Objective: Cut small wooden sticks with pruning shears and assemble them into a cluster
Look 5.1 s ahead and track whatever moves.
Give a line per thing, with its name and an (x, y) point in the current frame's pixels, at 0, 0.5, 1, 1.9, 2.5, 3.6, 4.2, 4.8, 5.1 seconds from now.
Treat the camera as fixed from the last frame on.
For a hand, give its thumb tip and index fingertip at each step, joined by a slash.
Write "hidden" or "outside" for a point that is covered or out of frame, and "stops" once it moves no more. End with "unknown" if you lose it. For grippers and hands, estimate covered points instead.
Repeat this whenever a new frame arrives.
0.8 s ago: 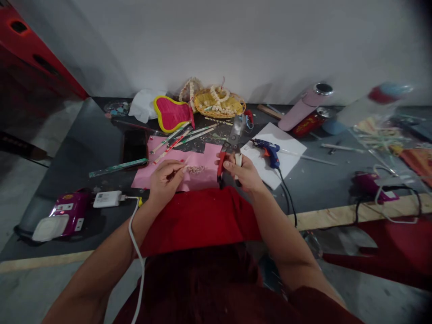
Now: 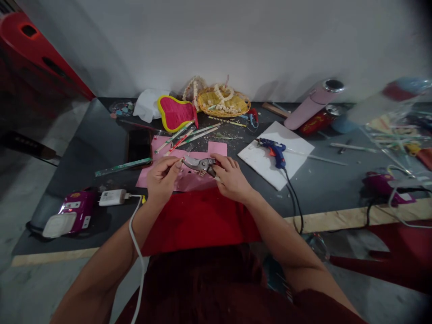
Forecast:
red-handled pruning shears: (206, 166) (205, 167) (206, 169) (206, 170) (206, 170) (207, 170) (206, 168) (205, 167) (220, 161)
left hand: (181, 165)/(182, 162) (186, 169)/(190, 165) (188, 171)/(191, 170) (189, 172)/(190, 174) (188, 173)/(187, 181) (189, 173)/(190, 173) (188, 171)/(188, 173) (183, 166)/(184, 167) (164, 156)/(165, 155)
right hand: (220, 179)/(210, 170) (218, 180)/(210, 172) (216, 176)/(210, 162) (217, 174)/(210, 163) (218, 175)/(210, 159) (220, 175)/(210, 159) (219, 175)/(211, 161) (218, 178)/(206, 157) (223, 171)/(215, 153)

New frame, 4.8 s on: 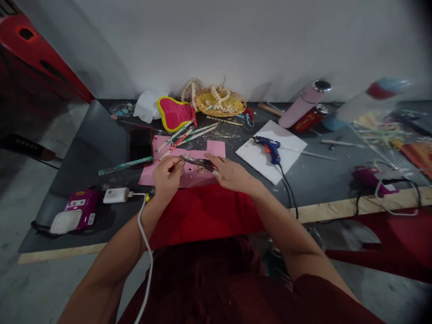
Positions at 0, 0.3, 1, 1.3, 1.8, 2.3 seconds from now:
red-handled pruning shears: (205, 164) (219, 158) (217, 149) stops
left hand: (185, 162)/(185, 164) (166, 154)/(167, 153) (192, 172)/(198, 170) (195, 177)/(200, 177) (197, 173)/(199, 174) (178, 164)/(182, 159)
right hand: (217, 174)/(205, 154) (221, 168)/(214, 151) (203, 163)/(202, 175) (200, 173)/(203, 184) (208, 168)/(207, 179) (213, 165)/(207, 160)

